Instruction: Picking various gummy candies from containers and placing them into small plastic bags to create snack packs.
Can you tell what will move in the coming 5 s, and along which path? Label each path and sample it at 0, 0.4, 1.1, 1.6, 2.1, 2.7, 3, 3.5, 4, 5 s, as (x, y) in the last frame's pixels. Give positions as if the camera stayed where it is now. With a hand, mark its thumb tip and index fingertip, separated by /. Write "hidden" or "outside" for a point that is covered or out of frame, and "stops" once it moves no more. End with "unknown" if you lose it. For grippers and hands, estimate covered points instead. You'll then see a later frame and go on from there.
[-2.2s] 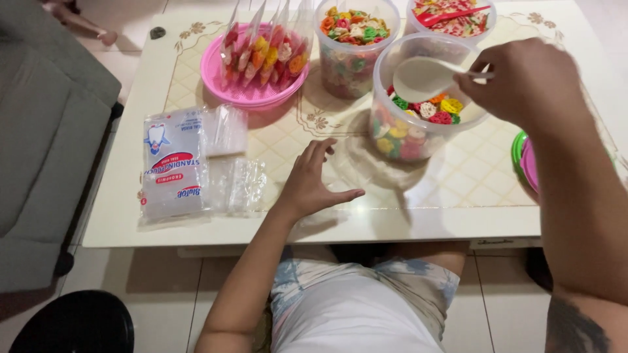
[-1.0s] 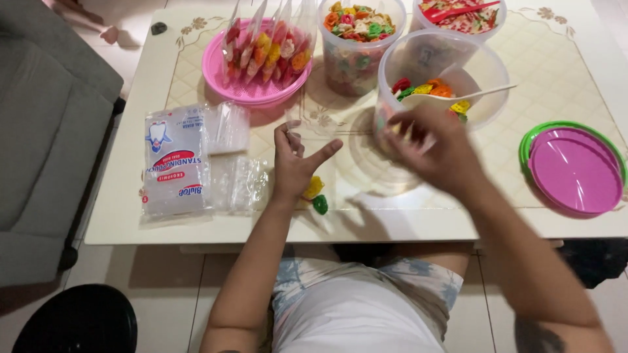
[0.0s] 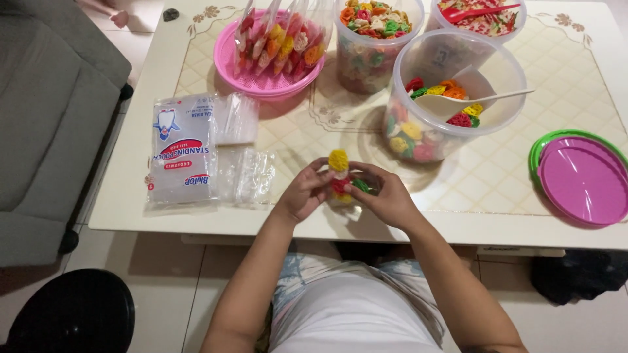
small clear bag of candies: (343, 173) (330, 170) (328, 170) (328, 171) (328, 171) (328, 173) (332, 173) (336, 170) (342, 185) (341, 184)
left hand: (332, 174)/(335, 158) (328, 173)/(333, 154) (324, 165)/(331, 152) (322, 164)/(331, 159) (339, 180)/(339, 169) (307, 153)/(330, 158) (305, 168)/(307, 149) (364, 171)/(324, 139) (358, 214)/(347, 153) (354, 214)/(349, 158)
right hand: (345, 190)/(348, 166) (333, 187)/(340, 160) (351, 171)/(341, 167) (343, 185)/(343, 170) (347, 189)/(348, 173) (340, 194)/(341, 175) (345, 197)/(347, 176) (340, 227)/(342, 195) (455, 105)/(472, 96) (470, 96)/(483, 109)

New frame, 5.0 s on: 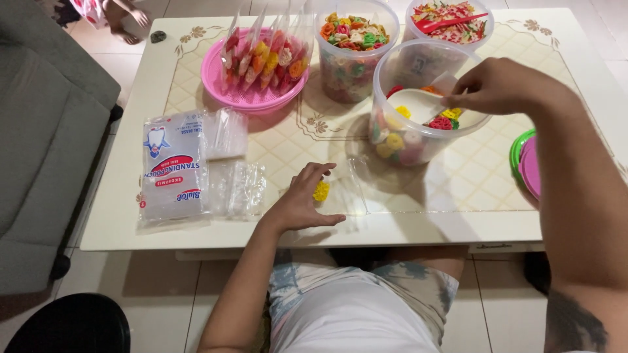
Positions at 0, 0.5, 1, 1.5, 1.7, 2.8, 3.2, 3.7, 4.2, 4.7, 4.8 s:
white plastic spoon: (430, 104) (447, 144) (401, 187) (387, 188) (384, 189) (447, 82) (419, 113) (405, 129) (434, 90) (424, 140) (414, 152)
yellow wheel-shaped candy: (402, 113) (417, 153) (377, 195) (350, 204) (345, 204) (329, 204) (331, 205) (332, 206) (329, 201) stops
yellow wheel-shaped candy: hidden hidden hidden hidden hidden hidden hidden hidden (403, 97) (397, 150) (391, 159)
left hand: (342, 219)/(335, 166) (342, 221)/(340, 178) (345, 224)/(343, 172) (352, 226)/(351, 169) (353, 225)/(350, 167) (344, 216)/(336, 162) (347, 218)/(339, 162) (348, 218)/(340, 163) (344, 211)/(336, 161) (341, 205)/(337, 164) (341, 202)/(337, 167)
right hand: (444, 101)/(458, 112) (479, 141)/(482, 155) (418, 185)/(433, 189) (406, 187)/(415, 183) (405, 187)/(412, 182) (482, 88)/(498, 87) (429, 116)/(437, 110) (426, 126)/(436, 127) (455, 91)/(464, 102) (446, 138)/(457, 146) (433, 148)/(449, 155)

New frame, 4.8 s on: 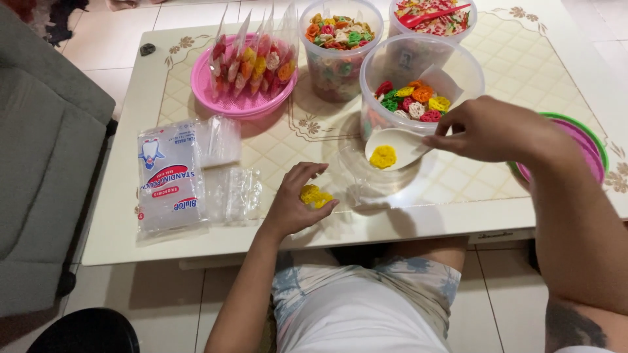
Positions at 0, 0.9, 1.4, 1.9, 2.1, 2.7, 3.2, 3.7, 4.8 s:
white plastic spoon: (405, 148) (435, 71) (413, 114) (399, 125) (406, 114) (392, 130) (389, 130) (411, 97) (392, 133)
yellow wheel-shaped candy: (383, 157) (334, 187) (334, 188) (336, 187) (334, 188) (333, 185) (329, 185) (327, 185) (334, 185)
white wheel-shaped candy: hidden hidden hidden hidden hidden hidden hidden (385, 103) (323, 194)
left hand: (337, 202)/(330, 168) (339, 210)/(325, 160) (339, 210)/(325, 161) (340, 209)/(327, 160) (338, 208)/(327, 162) (337, 204)/(325, 160) stops
right hand: (423, 143)/(440, 149) (461, 72)/(484, 75) (423, 116)/(439, 109) (414, 118)/(423, 115) (421, 113)/(432, 108) (411, 120)/(428, 117) (406, 119)/(423, 122) (425, 94)/(437, 101) (411, 130)/(425, 105)

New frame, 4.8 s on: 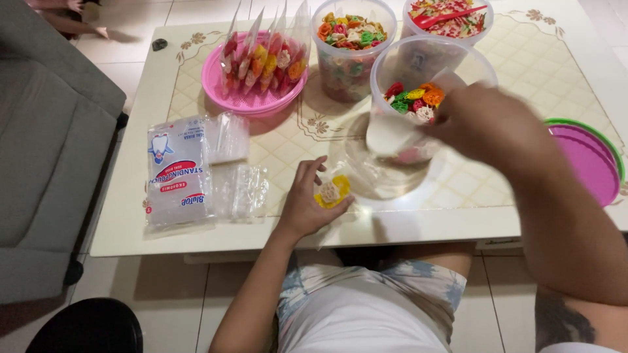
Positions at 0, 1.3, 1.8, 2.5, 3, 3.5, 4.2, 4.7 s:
white plastic spoon: (400, 133) (433, 108) (433, 108) (433, 108) (433, 108) (433, 108) (422, 117) (424, 121)
small clear bag of candies: (334, 188) (332, 180) (335, 183) (332, 176) (334, 176) (334, 177) (312, 188) (326, 190)
yellow wheel-shaped candy: (341, 184) (334, 165) (337, 177) (340, 169) (343, 169) (343, 171) (323, 191) hidden
white wheel-shaped candy: (329, 193) (315, 168) (307, 172) (313, 164) (315, 164) (313, 167) (307, 164) hidden
left hand: (351, 200)/(328, 159) (317, 165)/(324, 146) (324, 168)/(334, 156) (318, 174)/(331, 149) (327, 185)/(335, 151) (323, 175)/(335, 152) (319, 169)/(312, 155) (348, 190)/(317, 150)
right hand: (421, 131)/(436, 106) (339, 194)/(342, 186) (337, 212)/(342, 186) (338, 199)/(338, 186) (338, 199)/(342, 184) (338, 200)/(343, 186) (430, 98)/(431, 92) (432, 116)/(445, 108)

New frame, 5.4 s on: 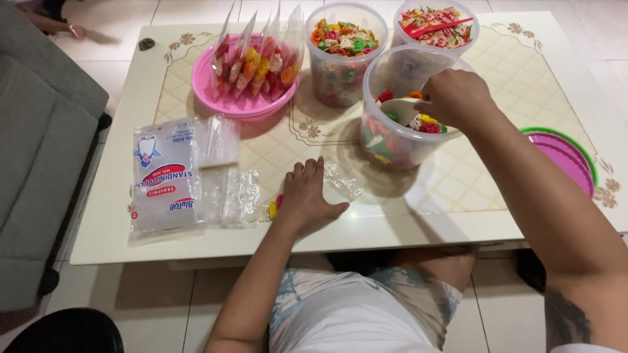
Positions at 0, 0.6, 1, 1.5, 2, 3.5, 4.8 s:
white plastic spoon: (402, 110) (403, 121) (404, 118) (404, 108) (409, 109) (406, 111) (438, 105)
right hand: (416, 108)/(429, 106) (414, 122)/(424, 115) (418, 119)/(430, 115) (419, 106)/(433, 112) (423, 105)/(440, 112) (418, 112)/(429, 106) (461, 105)/(481, 119)

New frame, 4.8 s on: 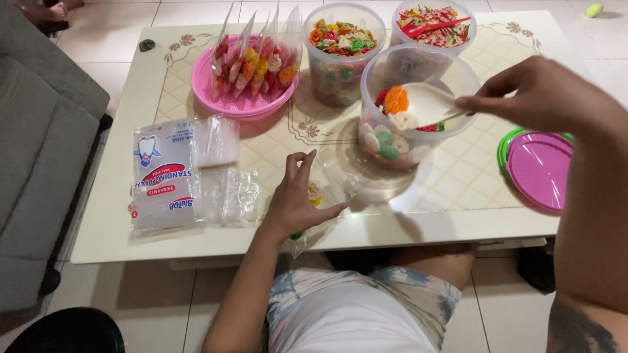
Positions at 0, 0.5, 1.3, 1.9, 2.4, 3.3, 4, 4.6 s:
white plastic spoon: (436, 105) (365, 147) (379, 124) (424, 112) stops
small clear bag of candies: (319, 198) (319, 198) (319, 189) (306, 181) (326, 197) (330, 193) (326, 203) (333, 195)
white wheel-shaped candy: (313, 190) (312, 190) hidden hidden (328, 202) (323, 199) (320, 209) (327, 194)
orange wheel-shaped candy: (396, 100) (331, 150) (337, 177) (322, 168) (334, 164) (337, 177) (338, 186) (364, 178)
white wheel-shaped candy: (404, 122) (345, 166) (322, 185) (331, 184) (337, 183) (344, 190) (339, 205) (350, 193)
left hand: (346, 208)/(316, 152) (348, 207)/(312, 148) (342, 201)/(307, 138) (335, 182)/(279, 133) (307, 170)/(302, 149) (320, 198)/(326, 175) (316, 206)/(315, 178) (311, 215)/(311, 177)
right hand: (458, 104)/(478, 119) (383, 151)/(393, 154) (406, 137)/(415, 129) (394, 147)/(395, 132) (333, 213)/(334, 201) (322, 213)/(325, 198) (326, 197)/(327, 185) (337, 179)/(339, 161)

